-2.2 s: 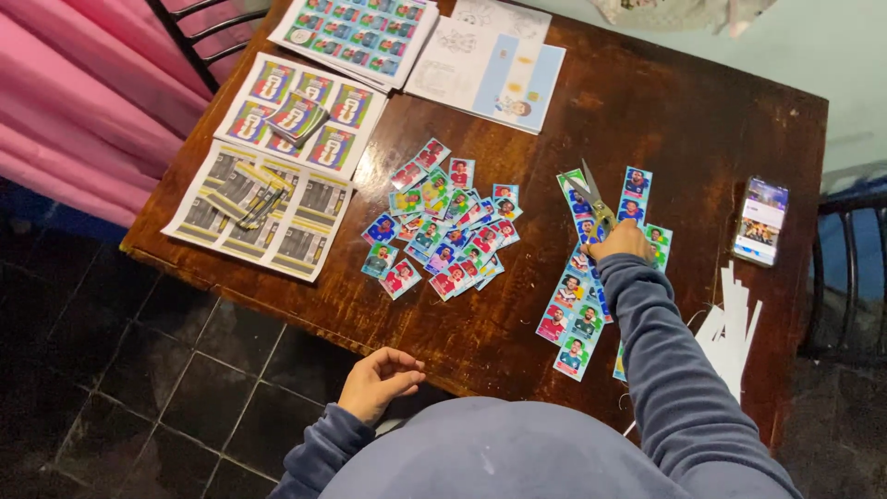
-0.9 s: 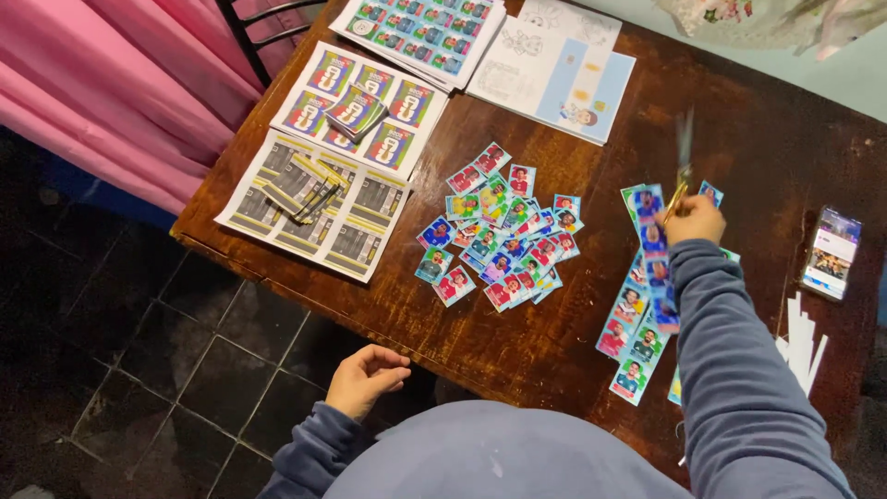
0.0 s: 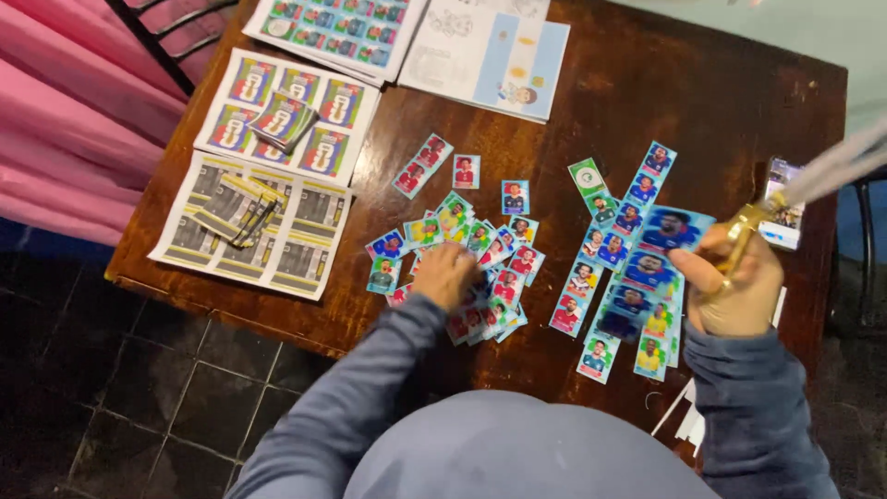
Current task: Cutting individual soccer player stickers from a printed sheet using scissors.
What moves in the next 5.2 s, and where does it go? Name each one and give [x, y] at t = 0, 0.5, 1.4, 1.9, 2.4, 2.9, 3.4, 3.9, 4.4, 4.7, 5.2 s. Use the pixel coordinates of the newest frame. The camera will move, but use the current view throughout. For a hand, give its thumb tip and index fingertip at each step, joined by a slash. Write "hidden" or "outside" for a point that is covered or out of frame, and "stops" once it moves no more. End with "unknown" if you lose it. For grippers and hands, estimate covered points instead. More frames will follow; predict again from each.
gold-handled scissors: [769, 208] [739, 199] [535, 191] [494, 257] [489, 252] [487, 253] [484, 252] [486, 237] [495, 232] [474, 268] [459, 254]
blue-jersey sticker strip: [649, 273] [630, 279] [426, 227] [419, 215] [421, 218] [419, 220] [418, 221] [427, 208] [413, 215] [403, 215] [417, 217]
left hand: [478, 280]/[471, 266] [499, 292]/[490, 245] [449, 219]/[447, 207] [441, 208]/[448, 206] [444, 211]/[452, 208] [442, 213]/[449, 210] [442, 212]/[448, 209] [402, 215]/[410, 218] [413, 217]/[415, 216] [400, 219]/[404, 215] [415, 220]/[419, 219]
right hand: [680, 261]/[710, 250] [654, 261]/[682, 246] [503, 242]/[504, 234] [502, 300]/[504, 304] [494, 285]/[496, 294] [492, 285]/[499, 298] [489, 287]/[495, 297] [491, 270]/[497, 279] [496, 262]/[506, 273] [483, 297]/[495, 307] [469, 278]/[474, 294]

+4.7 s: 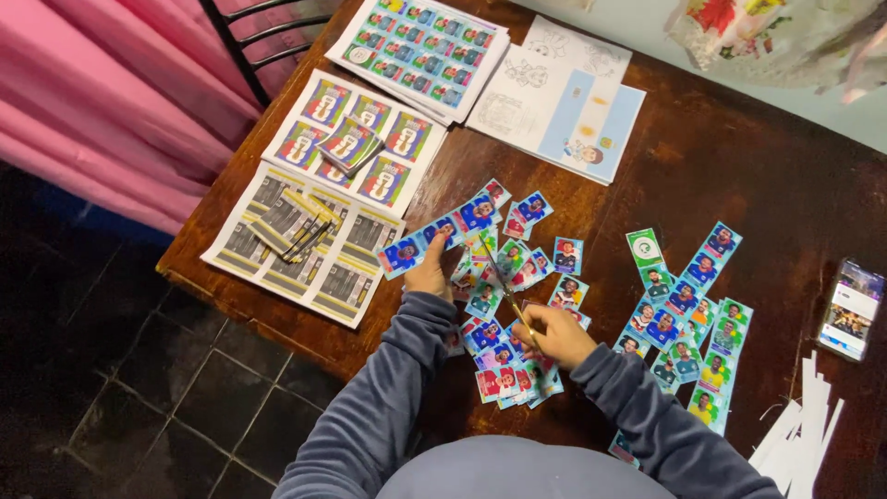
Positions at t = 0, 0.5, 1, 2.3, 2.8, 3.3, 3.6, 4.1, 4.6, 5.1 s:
gold-handled scissors: [507, 294] [494, 279] [494, 278] [496, 270] [486, 322] [481, 317] [481, 317] [482, 320] [476, 293] [487, 273]
blue-jersey sticker strip: [441, 234] [452, 238] [452, 238] [436, 241] [445, 263] [454, 272] [454, 273] [455, 274] [429, 267] [441, 236]
left hand: [438, 238]/[441, 234] [453, 240]/[456, 240] [454, 241]/[458, 239] [417, 257]/[403, 238] [436, 276]/[420, 261] [448, 283]/[429, 267] [449, 284]/[430, 268] [450, 286]/[430, 271] [428, 289]/[405, 274] [401, 353]/[390, 340]
right hand: [515, 325]/[525, 336] [503, 305]/[505, 320] [502, 302]/[506, 320] [498, 291]/[507, 300] [494, 360]/[500, 366] [484, 350]/[491, 359] [485, 348]/[491, 359] [484, 353]/[493, 362] [481, 318]/[492, 328] [489, 309]/[511, 306]

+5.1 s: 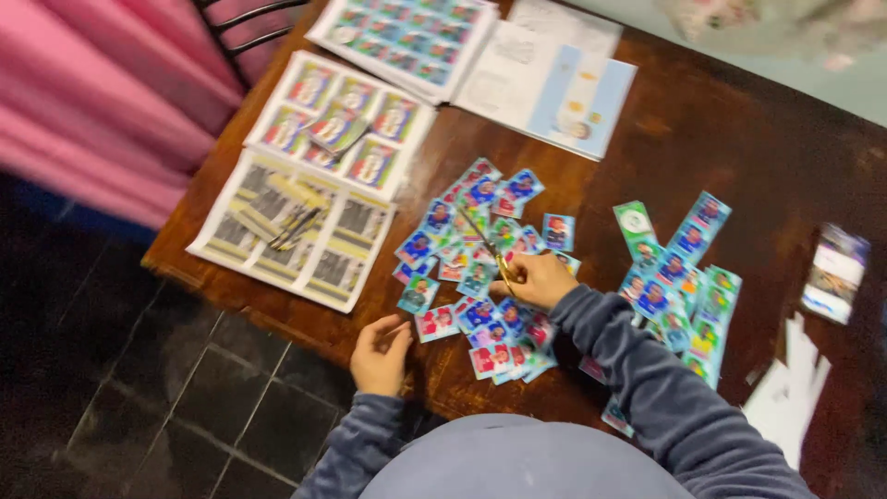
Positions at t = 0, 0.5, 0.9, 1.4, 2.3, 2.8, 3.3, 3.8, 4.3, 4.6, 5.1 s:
gold-handled scissors: [495, 251] [743, 296] [759, 296] [852, 316] [624, 235] [592, 272] [566, 304] [543, 331] [524, 308] stops
yellow-jersey sticker strip with goalkeeper: [711, 326] [711, 326] [725, 332] [774, 342] [535, 304] [490, 305] [524, 266] [442, 265] [446, 268] stops
yellow-jersey sticker strip: hidden hidden [722, 336] [764, 317] [750, 374] stops
left hand: [406, 332]/[395, 318] [419, 342]/[413, 327] [419, 338]/[412, 322] [451, 343]/[447, 332] [552, 342]/[529, 292] [540, 290]/[539, 269] [574, 276]/[586, 250] [480, 256]/[488, 248] [485, 266]/[492, 262] stops
right hand: [496, 287]/[519, 284] [694, 320]/[759, 333] [722, 321]/[752, 327] [782, 329]/[796, 335] [556, 267]/[573, 270] [568, 208]/[570, 205] [611, 275]/[608, 275] [546, 373]/[547, 372] [532, 347]/[531, 356] stops

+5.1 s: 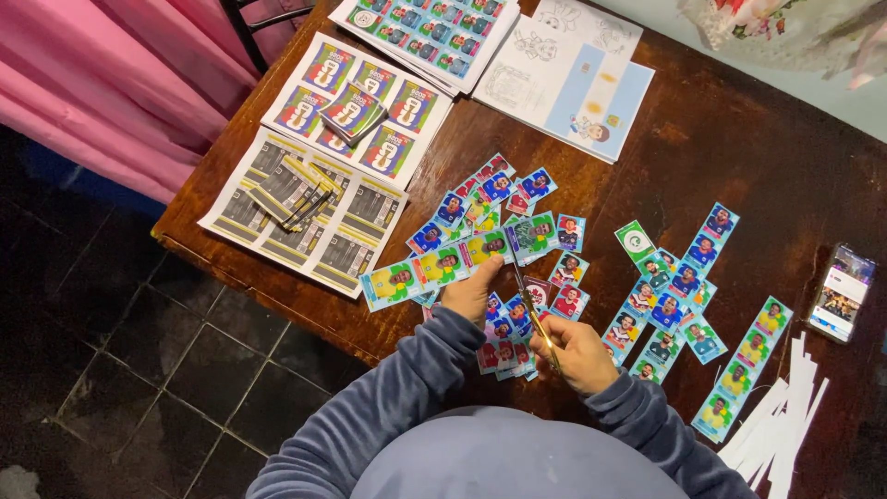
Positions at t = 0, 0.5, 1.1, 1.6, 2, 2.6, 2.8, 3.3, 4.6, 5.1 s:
gold-handled scissors: [527, 297] [526, 275] [517, 260] [497, 293] [493, 286] [493, 286] [494, 284] [497, 277] [488, 296] [485, 292]
yellow-jersey sticker strip with goalkeeper: [462, 261] [466, 242] [437, 231] [427, 237] [449, 245] [453, 245] [454, 245] [455, 241] [458, 250] [457, 251]
left hand: [494, 261]/[496, 256] [465, 244]/[466, 243] [442, 235]/[445, 232] [434, 240]/[434, 234] [456, 247]/[460, 244] [458, 247]/[460, 243] [459, 249]/[462, 245] [440, 249]/[439, 247] stops
right hand: [531, 340]/[537, 350] [531, 316]/[534, 325] [519, 286]/[524, 296] [505, 332]/[512, 338] [500, 319]/[505, 330] [499, 319]/[506, 330] [499, 319]/[507, 329] [502, 314]/[506, 323] [496, 326]/[503, 336] [494, 326]/[503, 335]

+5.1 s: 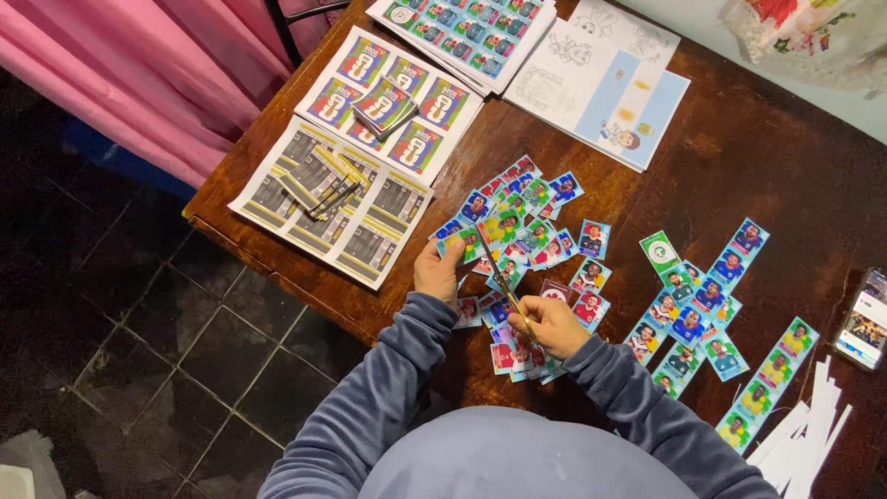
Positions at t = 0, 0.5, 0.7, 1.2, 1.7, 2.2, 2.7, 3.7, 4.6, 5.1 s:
gold-handled scissors: [503, 284] [503, 253] [528, 256] [749, 297] [813, 296] [769, 294] [662, 217] [591, 225] [524, 302] [524, 300]
yellow-jersey sticker strip with goalkeeper: [480, 238] [467, 217] [478, 209] stops
green sticker strip with crest: [693, 305] [693, 305] [693, 305] [689, 278] [718, 263] [665, 281] [514, 296] [454, 276] [457, 267] [457, 268]
blue-jersey sticker strip: [719, 280] [719, 280] [719, 280] [719, 280] [749, 250] [761, 253] stops
left hand: [458, 242]/[462, 236] [461, 297]/[466, 297] [452, 319]/[453, 319] [454, 332]/[454, 325] [450, 334]/[449, 324] [514, 336]/[520, 335] [494, 295]/[502, 277] [488, 278]/[493, 271] [488, 262]/[490, 250] [490, 265]/[493, 255]
right hand: [510, 318]/[519, 327] [505, 269]/[519, 280] [522, 284]/[542, 292] [715, 335]/[759, 330] [766, 315]/[797, 327] [691, 342]/[709, 332] [606, 260]/[614, 249] [563, 276]/[571, 272] [531, 343]/[526, 346] [531, 337]/[527, 347]

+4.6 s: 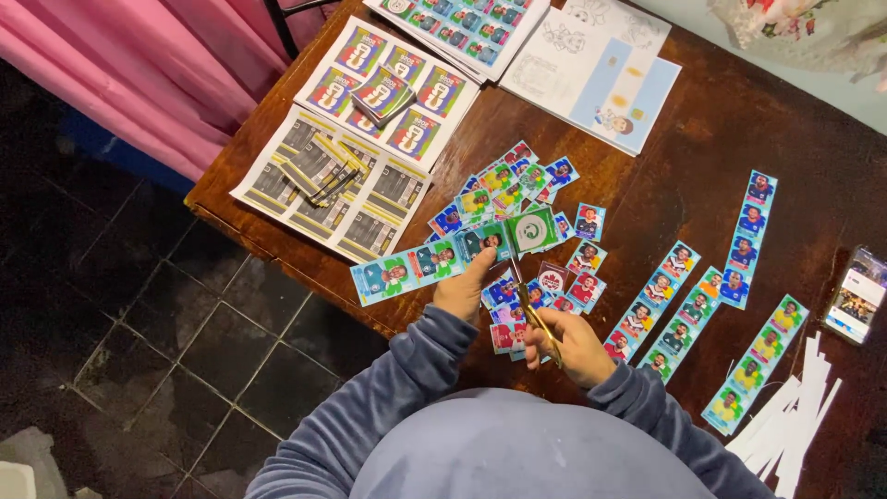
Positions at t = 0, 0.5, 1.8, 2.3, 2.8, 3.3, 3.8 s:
gold-handled scissors: [523, 292] [523, 291] [527, 291] [535, 289] [534, 288] [587, 222] [513, 297]
green sticker strip with crest: [456, 256] [456, 258] [462, 258] [448, 262] [448, 265] [479, 268] [475, 247]
left hand: [487, 253]/[488, 242] [489, 257]/[491, 246] [494, 257]/[496, 249] [498, 257]/[497, 246] [501, 259]/[502, 250] [492, 268]/[495, 262] [481, 254]/[478, 240]
right hand: [531, 332]/[525, 336] [530, 327]/[526, 337] [532, 333]/[531, 342] [536, 332]/[540, 341] [533, 329]/[534, 337] [554, 270]/[562, 265] [519, 347]/[519, 343]

